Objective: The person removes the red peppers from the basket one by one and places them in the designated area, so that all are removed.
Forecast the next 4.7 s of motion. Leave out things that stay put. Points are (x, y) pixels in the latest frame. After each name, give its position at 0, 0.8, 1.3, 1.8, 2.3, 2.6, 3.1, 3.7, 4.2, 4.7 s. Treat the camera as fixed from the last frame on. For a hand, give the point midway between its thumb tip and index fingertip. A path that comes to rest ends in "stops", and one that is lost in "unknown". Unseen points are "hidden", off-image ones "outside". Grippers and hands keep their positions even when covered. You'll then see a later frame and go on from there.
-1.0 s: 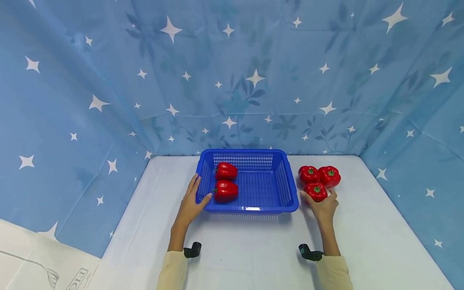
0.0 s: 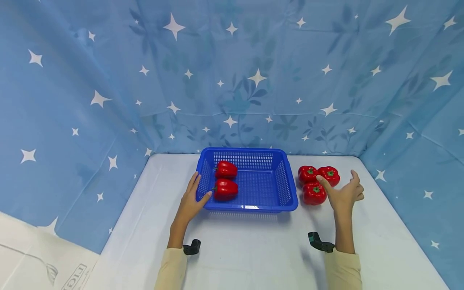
right hand: (342, 173) (268, 151) (241, 160) (230, 165) (226, 168) (225, 168) (224, 166) (226, 164) (226, 163) (228, 161)

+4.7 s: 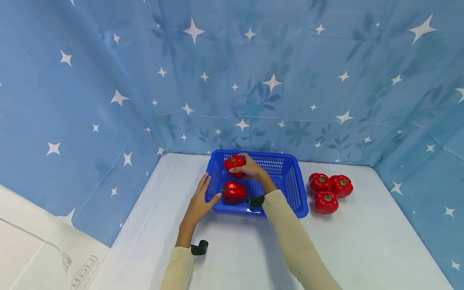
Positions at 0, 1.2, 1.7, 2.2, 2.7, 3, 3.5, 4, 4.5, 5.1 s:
red bell pepper: (236, 166) (255, 167) (277, 168) (320, 170) (352, 185) (358, 194) (353, 203) stops
right hand: (238, 163) (259, 164) (282, 166) (327, 167) (359, 185) (366, 194) (359, 202) stops

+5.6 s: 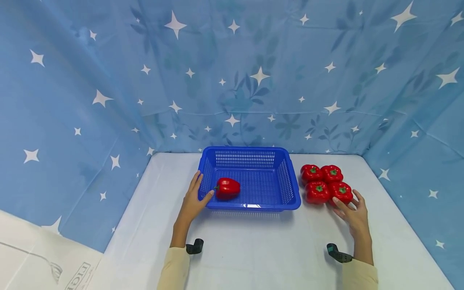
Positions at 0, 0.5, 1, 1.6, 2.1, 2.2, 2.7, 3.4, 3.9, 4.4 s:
right hand: (350, 194) (351, 194) (363, 193) (354, 177) (314, 155) (303, 154) (266, 155) (236, 169) (228, 178) (224, 182)

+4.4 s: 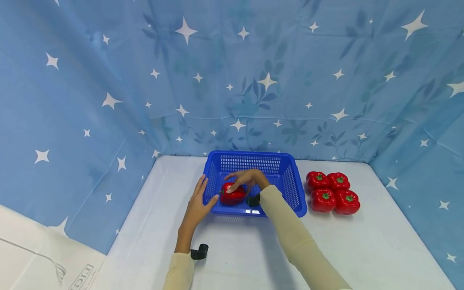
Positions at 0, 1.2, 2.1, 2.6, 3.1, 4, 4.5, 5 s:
red bell pepper: (233, 193) (233, 191) (233, 186) (236, 179) (240, 175) (255, 162) (273, 166) (295, 177)
right hand: (229, 186) (228, 190) (230, 182) (236, 173) (241, 170) (260, 158) (279, 163) (302, 174)

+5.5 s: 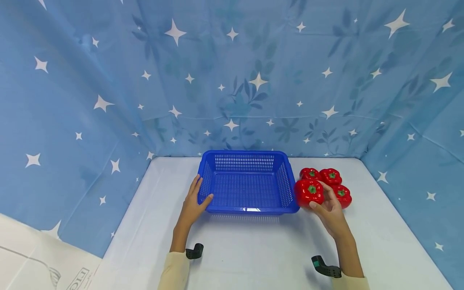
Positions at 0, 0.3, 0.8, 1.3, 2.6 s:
red bell pepper: (310, 193) (321, 205) (328, 218) (325, 218) (325, 215)
right hand: (317, 192) (329, 205) (337, 216) stops

